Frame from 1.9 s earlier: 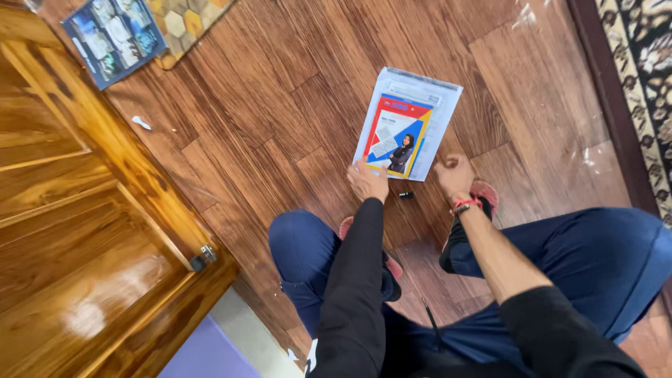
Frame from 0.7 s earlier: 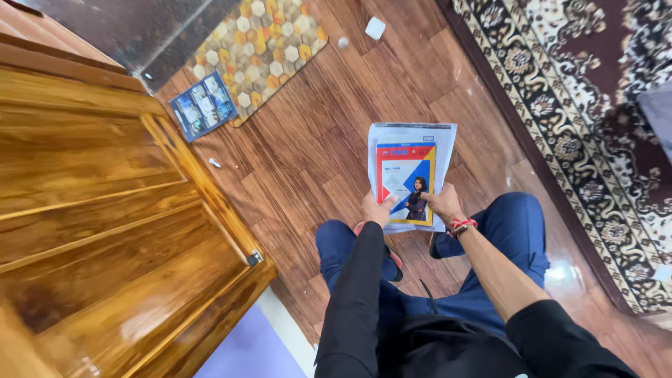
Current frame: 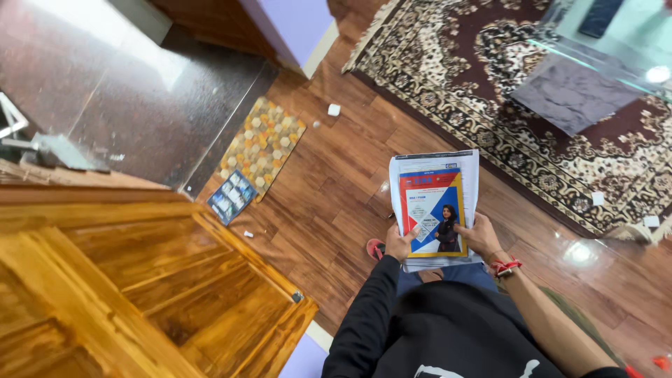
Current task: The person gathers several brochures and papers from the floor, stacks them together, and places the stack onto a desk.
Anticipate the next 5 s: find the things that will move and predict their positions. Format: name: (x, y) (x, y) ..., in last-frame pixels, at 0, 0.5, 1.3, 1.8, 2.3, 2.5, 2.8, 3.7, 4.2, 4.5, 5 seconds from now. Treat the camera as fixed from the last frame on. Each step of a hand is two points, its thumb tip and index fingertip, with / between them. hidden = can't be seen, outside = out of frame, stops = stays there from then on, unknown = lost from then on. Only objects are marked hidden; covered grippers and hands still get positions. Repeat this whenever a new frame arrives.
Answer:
stack of papers with red, blue and yellow flyer: (434, 208) (493, 191) (612, 177) (666, 184) outside outside outside outside outside outside outside
left hand: (419, 228)/(418, 221) (481, 202)/(479, 199) (618, 157)/(630, 147) outside outside outside outside outside outside outside outside
right hand: (456, 226)/(458, 220) (525, 221)/(527, 212) (640, 199)/(639, 197) outside outside outside outside outside outside outside outside

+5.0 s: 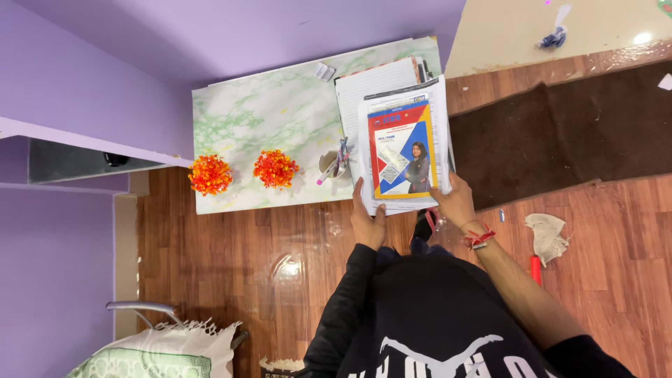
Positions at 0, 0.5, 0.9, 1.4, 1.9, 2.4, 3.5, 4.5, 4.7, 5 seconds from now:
stack of papers with red, blue and yellow flyer: (403, 147) (382, 139) (382, 135) (391, 130) (391, 130) (391, 130) hidden hidden hidden hidden
left hand: (380, 209)/(358, 183) (377, 193)/(362, 170) (377, 200)/(359, 178) (412, 244)/(413, 235) (460, 329)/(463, 324) outside outside outside outside outside
right hand: (432, 189)/(435, 178) (409, 170)/(421, 149) (416, 174)/(434, 148) (434, 241)/(445, 234) (474, 347)/(480, 346) outside outside unknown

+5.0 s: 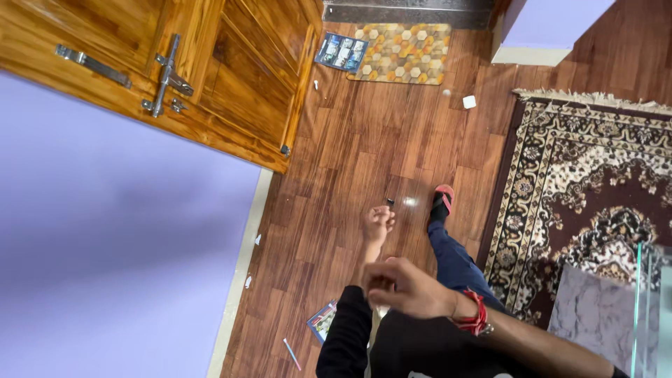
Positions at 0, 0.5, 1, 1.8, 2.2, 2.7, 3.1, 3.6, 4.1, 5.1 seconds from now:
dark blue hospital facilities brochure: (341, 53) (341, 53) (341, 53) (341, 53) (341, 53) (349, 59) (348, 55) (346, 6) outside (354, 19)
left hand: (387, 211)/(387, 208) (418, 155)/(419, 154) (401, 56)/(400, 55) (392, 4)/(391, 8) (371, 50)/(368, 54) (364, 75)/(355, 86) (361, 71)/(360, 76) (365, 32)/(361, 37) outside (405, 12)/(390, 24)
right hand: (370, 302)/(372, 302) (459, 108)/(459, 115) (400, 0)/(399, 5) outside (373, 31)/(374, 34) (371, 57)/(373, 49) (370, 54)/(370, 56) (382, 4)/(373, 7) outside outside

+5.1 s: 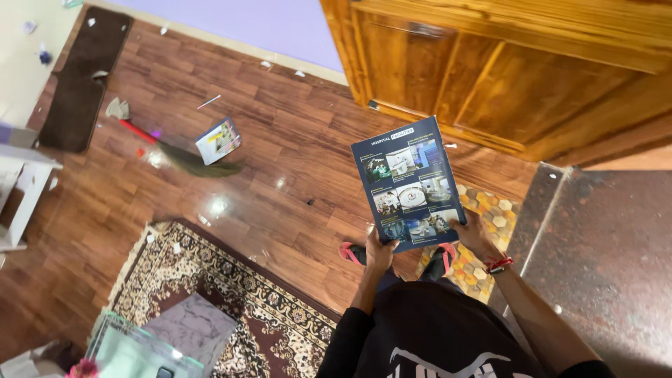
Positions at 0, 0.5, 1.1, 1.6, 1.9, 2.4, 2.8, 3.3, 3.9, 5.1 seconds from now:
dark blue hospital facilities brochure: (408, 185) (277, 202) (164, 209) (109, 237) (65, 244) (31, 230) outside outside outside outside
left hand: (399, 240)/(391, 222) (310, 245)/(297, 229) (228, 243)/(214, 239) (172, 256)/(162, 258) (131, 265)/(122, 265) (100, 250)/(84, 250) (54, 240)/(49, 241) (5, 228)/outside outside outside
right hand: (451, 222)/(452, 214) (348, 206)/(344, 199) (250, 197)/(241, 192) (196, 208)/(191, 207) (156, 217)/(152, 215) (112, 209)/(113, 209) (67, 199)/(67, 200) (17, 191)/(17, 189) (4, 184)/(7, 182) outside

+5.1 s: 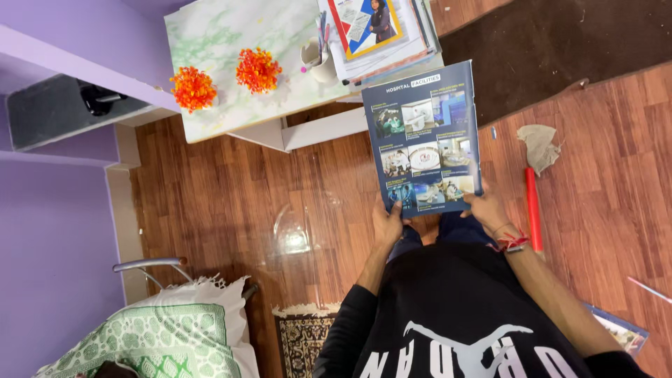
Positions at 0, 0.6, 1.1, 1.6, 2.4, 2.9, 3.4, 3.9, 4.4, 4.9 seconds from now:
dark blue hospital facilities brochure: (423, 143) (408, 19) (373, 8) (371, 9) (362, 1) stops
white brochure with building picture: (620, 334) (620, 334) (620, 334) (620, 334) (620, 334) (620, 334) (620, 334) (620, 334) (620, 334) (579, 338)
left hand: (399, 205)/(394, 192) (383, 93)/(378, 84) (355, 80)/(350, 71) (353, 86)/(341, 74) (415, 123)/(416, 122) (462, 193)/(459, 196) (515, 295)/(504, 293) (592, 368)/(583, 363) (574, 360)/(569, 357) (549, 312)/(557, 306)
right hand: (464, 199)/(462, 182) (452, 74)/(447, 57) (417, 46)/(417, 30) (411, 51)/(425, 15) (441, 114)/(453, 101) (480, 221)/(483, 222) (511, 326)/(514, 326) outside outside (541, 331)/(543, 341)

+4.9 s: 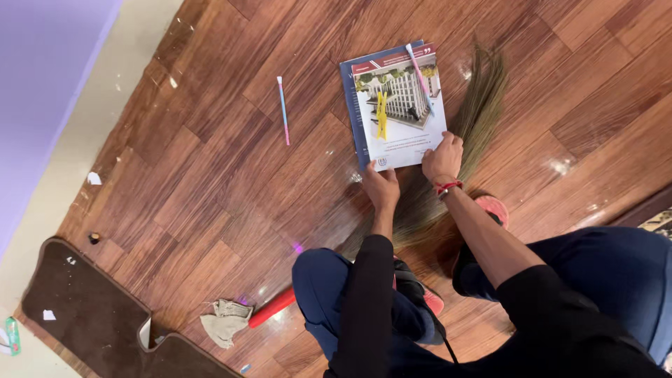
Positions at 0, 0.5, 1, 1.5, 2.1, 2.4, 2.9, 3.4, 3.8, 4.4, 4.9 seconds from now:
white brochure with building picture: (400, 108) (395, 104) (422, 155) (480, 344) outside outside outside outside outside outside outside
left hand: (393, 167)/(376, 161) (388, 149)/(382, 150) (400, 203)/(400, 198) outside outside outside outside outside outside outside outside
right hand: (430, 149)/(444, 133) (434, 125)/(440, 120) (469, 168)/(472, 163) outside/(589, 339) outside outside outside outside outside outside outside

